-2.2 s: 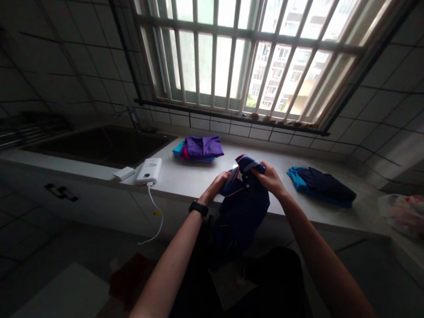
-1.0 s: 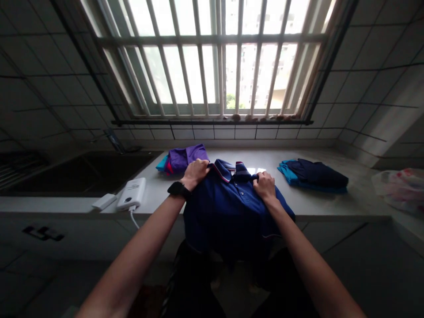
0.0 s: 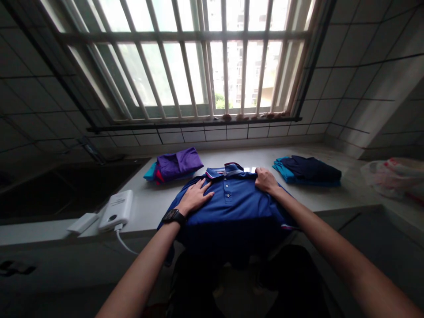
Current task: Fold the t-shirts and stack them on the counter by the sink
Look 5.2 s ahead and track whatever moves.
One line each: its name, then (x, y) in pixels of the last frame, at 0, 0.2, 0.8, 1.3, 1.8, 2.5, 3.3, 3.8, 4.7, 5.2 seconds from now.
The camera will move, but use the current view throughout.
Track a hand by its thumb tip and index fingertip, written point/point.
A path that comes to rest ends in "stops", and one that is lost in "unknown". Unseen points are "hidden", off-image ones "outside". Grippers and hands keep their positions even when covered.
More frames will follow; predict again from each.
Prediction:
left hand: (213, 192)/(211, 182) (213, 192)/(210, 182) (216, 186)/(213, 177) (217, 181)/(213, 173) (215, 188)/(206, 180) (216, 187)/(207, 179) (216, 187)/(207, 180) (216, 187)/(207, 180) (210, 192)/(208, 188) (167, 188)/(163, 192)
right hand: (259, 177)/(255, 175) (258, 170)/(254, 165) (266, 173)/(264, 177) (248, 186)/(248, 178) (250, 186)/(249, 178) (285, 205)/(286, 195) (253, 171)/(243, 171) (259, 171)/(260, 170) (240, 188)/(241, 179) (240, 188)/(241, 180)

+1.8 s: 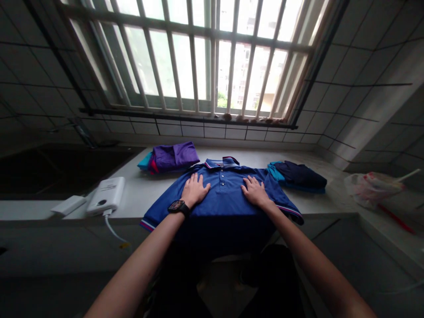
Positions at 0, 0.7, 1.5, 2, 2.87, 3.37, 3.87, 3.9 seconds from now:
blue polo shirt with striped trim: (224, 208) (224, 209) (219, 211) (220, 210) (222, 211) (217, 210) stops
left hand: (209, 184)/(201, 176) (210, 183)/(202, 175) (210, 184)/(201, 176) (209, 184)/(201, 176) (204, 187)/(202, 183) (160, 179)/(156, 183) (163, 195)/(162, 188) (163, 195)/(162, 188)
right hand: (242, 186)/(243, 179) (273, 206)/(275, 197) (247, 171)/(238, 171) (253, 172)/(254, 172) (233, 187)/(235, 179) stops

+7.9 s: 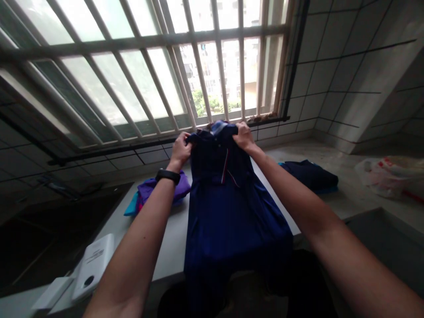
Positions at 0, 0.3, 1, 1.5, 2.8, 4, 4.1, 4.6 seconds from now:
blue polo shirt with striped trim: (229, 203) (232, 217) (230, 222) (234, 228) (236, 219) (230, 214) (229, 217) (234, 237)
left hand: (193, 143)/(192, 140) (185, 196)/(179, 187) (182, 251)/(190, 239) (192, 252)/(203, 235) (189, 252)/(201, 244) (200, 267)/(212, 239) (195, 268)/(213, 242) (176, 267)/(187, 249)
right hand: (236, 137)/(233, 133) (263, 179)/(263, 178) (284, 230)/(278, 227) (284, 225)/(284, 209) (290, 221)/(278, 212) (238, 267)/(234, 238) (246, 258)/(234, 239) (294, 241)/(277, 239)

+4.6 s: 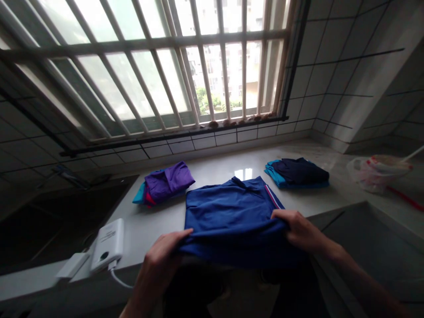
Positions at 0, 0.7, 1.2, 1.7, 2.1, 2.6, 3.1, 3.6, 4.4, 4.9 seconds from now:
blue polo shirt with striped trim: (232, 221) (229, 199) (233, 198) (232, 201) (228, 221) (226, 223) (230, 199) (229, 202) (162, 177) (164, 177)
left hand: (182, 244)/(191, 229) (209, 213)/(210, 204) (214, 201)/(215, 193) (211, 212)/(208, 200) (220, 259)/(214, 232) (196, 253)/(209, 239) (214, 199)/(213, 194) (222, 201)/(216, 191) (148, 179)/(147, 171) (166, 171)/(161, 163)
right hand: (285, 226)/(270, 224) (253, 199)/(246, 189) (248, 191)/(251, 193) (251, 221)/(240, 205) (248, 214)/(236, 202) (246, 241)/(234, 238) (242, 191)/(244, 186) (242, 195)/(244, 187) (239, 196)/(242, 191) (240, 196)/(242, 192)

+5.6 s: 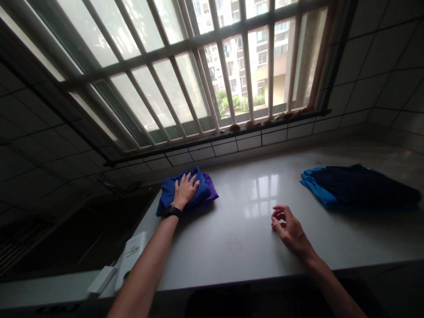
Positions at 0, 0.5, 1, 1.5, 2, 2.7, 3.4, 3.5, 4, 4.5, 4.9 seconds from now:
navy t-shirt with patterned shoulders: (361, 185) (361, 185) (361, 185) (361, 185) (369, 184) (253, 216) (258, 217) (259, 222) (264, 243) (266, 245) (258, 253)
left hand: (197, 181)/(198, 176) (197, 183)/(198, 179) (234, 204)/(236, 200) (235, 209)/(239, 205) (233, 209)/(238, 204) (236, 210)/(241, 203) (232, 203)/(236, 203) (231, 203)/(236, 202) (239, 215)/(241, 201) (242, 224)/(248, 218) (227, 204)/(237, 202)
right hand: (271, 216)/(272, 210) (272, 215)/(271, 210) (271, 217)/(269, 211) (267, 213)/(268, 214) (330, 177)/(334, 176) (261, 173)/(261, 181) (269, 213)/(266, 210) (270, 222)/(267, 222) (267, 234)/(261, 219) (243, 241)/(241, 209) (256, 222)/(253, 219)

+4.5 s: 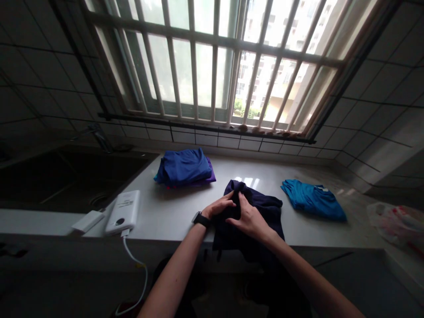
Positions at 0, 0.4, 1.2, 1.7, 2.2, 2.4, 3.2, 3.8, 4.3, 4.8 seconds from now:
navy t-shirt with patterned shoulders: (250, 221) (245, 223) (248, 226) (249, 260) (261, 248) (249, 240) (237, 223) (230, 222) (233, 224) (236, 226)
left hand: (234, 203)/(240, 200) (226, 185)/(233, 186) (248, 240)/(242, 234) (246, 240)/(246, 224) (213, 217)/(228, 212) (217, 212)/(222, 210) (190, 170)/(191, 165) (216, 198)/(218, 189) (200, 194)/(197, 185) (190, 180)/(184, 182)
right hand: (230, 217)/(234, 193) (248, 202)/(246, 200) (270, 233)/(260, 219) (283, 300)/(264, 294) (271, 223)/(261, 211) (267, 219)/(265, 218) (277, 200)/(273, 192) (256, 200)/(255, 193) (276, 203)/(273, 199) (281, 194)/(278, 196)

